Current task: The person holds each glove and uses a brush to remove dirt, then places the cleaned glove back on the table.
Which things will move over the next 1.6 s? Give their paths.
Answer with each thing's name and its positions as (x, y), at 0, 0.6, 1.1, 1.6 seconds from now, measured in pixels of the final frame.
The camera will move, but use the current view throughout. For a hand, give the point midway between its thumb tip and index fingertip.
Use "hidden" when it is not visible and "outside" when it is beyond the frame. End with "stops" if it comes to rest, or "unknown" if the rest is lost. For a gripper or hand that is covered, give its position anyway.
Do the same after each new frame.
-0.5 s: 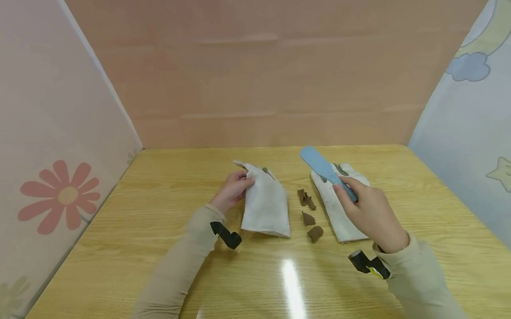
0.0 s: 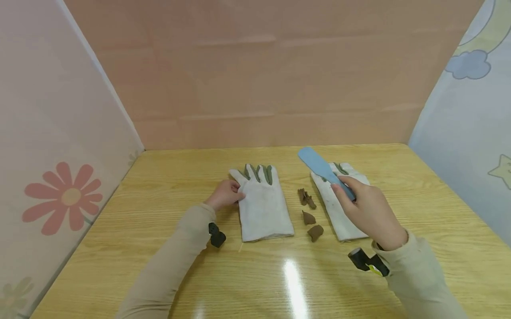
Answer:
light blue brush: (327, 174) (360, 174) (401, 195) (396, 204)
left hand: (246, 194) (243, 184) (249, 193) unknown
right hand: (339, 183) (375, 191) (411, 206) unknown

